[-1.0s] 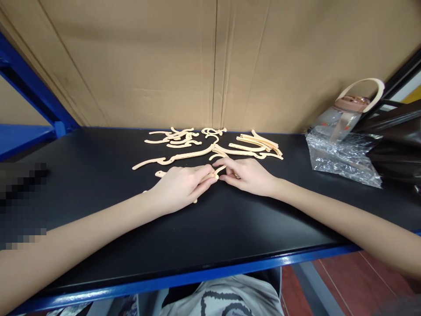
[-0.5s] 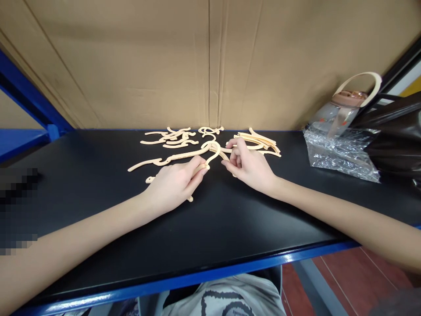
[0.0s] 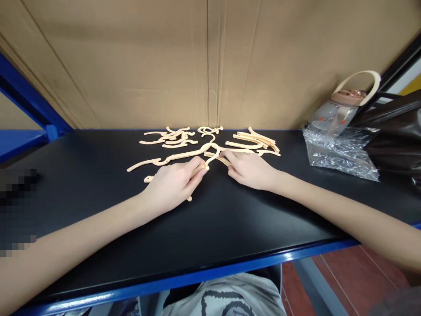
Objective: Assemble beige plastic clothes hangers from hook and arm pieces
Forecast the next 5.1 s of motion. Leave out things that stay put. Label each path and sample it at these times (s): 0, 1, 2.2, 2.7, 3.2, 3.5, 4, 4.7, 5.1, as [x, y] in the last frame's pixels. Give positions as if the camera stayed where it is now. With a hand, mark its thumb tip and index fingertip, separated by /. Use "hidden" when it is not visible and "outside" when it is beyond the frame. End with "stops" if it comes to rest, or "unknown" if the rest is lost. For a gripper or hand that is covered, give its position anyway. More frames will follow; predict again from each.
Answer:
right hand: [230, 166]/[221, 156] [231, 167]/[222, 160] [221, 166]/[229, 168] [226, 164]/[227, 165] [223, 167]/[223, 164] [223, 167]/[223, 161] [222, 171]/[220, 165] stops

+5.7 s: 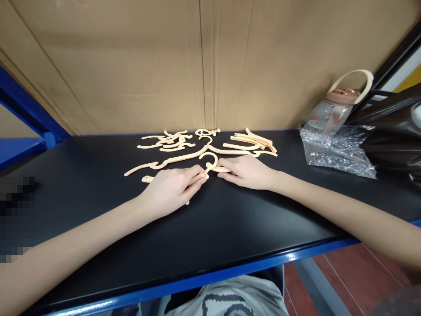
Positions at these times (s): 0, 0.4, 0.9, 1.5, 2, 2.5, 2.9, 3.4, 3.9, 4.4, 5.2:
beige hanger body with hook and folding arms: [211, 167] [211, 167] [207, 165] [207, 170] [206, 173] [206, 176] [205, 179] [206, 180] [209, 178] [204, 173] [204, 178]
left hand: [205, 178]/[201, 181] [205, 177]/[201, 180] [202, 170]/[198, 176] [202, 171]/[198, 180] [205, 175]/[194, 190] [206, 179]/[195, 194] [205, 185]/[196, 196] [205, 188]/[198, 197] [213, 192]/[205, 204] [206, 174]/[204, 180] [207, 181]/[211, 185]
right hand: [220, 174]/[217, 169] [219, 173]/[217, 168] [218, 174]/[215, 170] [218, 177]/[216, 174] [218, 176]/[219, 177] [217, 176]/[221, 177] [215, 180]/[219, 179] [216, 181]/[219, 179] [211, 175]/[213, 172] [214, 179]/[218, 177] [211, 184]/[217, 182]

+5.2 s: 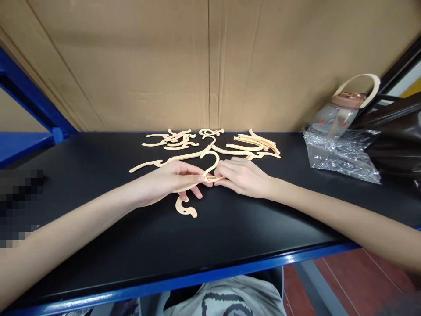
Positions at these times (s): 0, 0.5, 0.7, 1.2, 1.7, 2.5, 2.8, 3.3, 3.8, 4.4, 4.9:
beige hanger body with hook and folding arms: [208, 176] [208, 177] [208, 178] [208, 179] [209, 175] [209, 170] [210, 171] [210, 171] [210, 169] [208, 167] [222, 152]
left hand: [211, 180]/[215, 184] [209, 179]/[213, 185] [211, 182]/[212, 189] [210, 186]/[211, 191] [208, 178]/[208, 187] [213, 176]/[207, 184] [211, 174]/[205, 185] [211, 173]/[207, 185] [211, 171]/[208, 182] [210, 170]/[206, 179] [207, 172]/[209, 166]
right hand: [215, 183]/[220, 181] [215, 183]/[221, 182] [215, 185]/[221, 184] [214, 185]/[220, 184] [214, 184]/[221, 182] [213, 181]/[221, 181] [213, 181]/[221, 181] [213, 179]/[220, 180] [213, 178]/[220, 177] [214, 178]/[215, 172] [227, 161]/[223, 147]

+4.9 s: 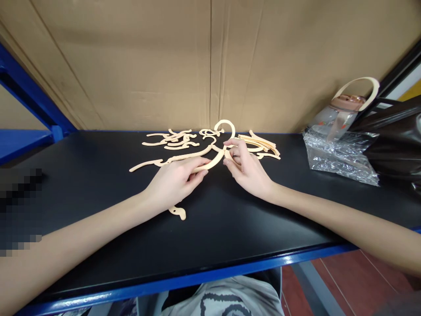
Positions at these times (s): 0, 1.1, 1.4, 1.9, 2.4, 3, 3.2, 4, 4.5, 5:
beige hanger body with hook and folding arms: [222, 153] [218, 168] [226, 172] [229, 174] stops
curved beige hanger end piece: [176, 211] [176, 211] [174, 201] [160, 175] [167, 169] [164, 175] [166, 174] [187, 185] [182, 181] [179, 182]
left hand: [207, 172]/[210, 166] [213, 181]/[211, 167] [204, 170]/[204, 160] [194, 201]/[197, 203] [180, 193]/[176, 193] [198, 195]/[196, 197] [193, 188]/[207, 185] [209, 191]/[206, 192] [209, 195]/[212, 197] [212, 196]/[212, 197]
right hand: [228, 161]/[224, 147] [222, 169]/[218, 168] [216, 175]/[224, 172] [219, 173]/[225, 173] [220, 173]/[223, 174] [220, 174]/[223, 175] [220, 173]/[223, 175] [217, 177]/[221, 174] [218, 177]/[222, 174] [223, 177]/[224, 176]

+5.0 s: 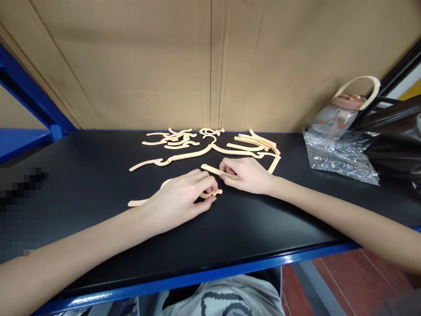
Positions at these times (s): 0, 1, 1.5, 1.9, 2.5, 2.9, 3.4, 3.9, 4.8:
curved beige hanger end piece: [179, 182] [178, 180] [178, 180] [178, 179] [179, 181] [179, 180] [179, 181] [179, 181] [190, 186]
left hand: [212, 195]/[212, 197] [211, 194]/[210, 193] [213, 183]/[209, 196] [215, 182]/[219, 177] [213, 180]/[215, 183] [214, 181]/[212, 188] [214, 182]/[213, 188] [213, 176]/[216, 173] [211, 170]/[217, 175]
right hand: [223, 176]/[224, 176] [224, 178]/[228, 177] [220, 179]/[225, 180] [219, 177]/[222, 180] [217, 180]/[224, 181] [215, 185]/[225, 182] [215, 185]/[226, 183] [216, 182]/[227, 181] [217, 180]/[227, 178]

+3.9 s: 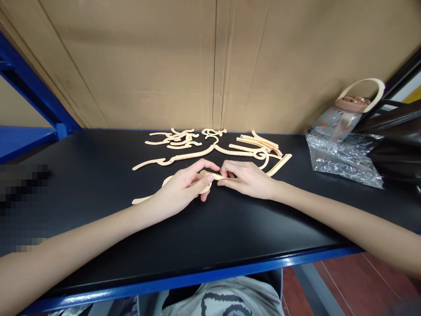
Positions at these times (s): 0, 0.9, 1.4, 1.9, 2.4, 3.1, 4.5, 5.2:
curved beige hanger end piece: [182, 181] [193, 186] [194, 186] [194, 186] [189, 184] [195, 182] [189, 185] [189, 186]
left hand: [216, 176]/[219, 174] [215, 171]/[220, 176] [214, 169]/[221, 175] [213, 168]/[219, 173] [216, 182]/[220, 179] [211, 166]/[217, 178] [214, 171]/[192, 188] [212, 173]/[205, 190]

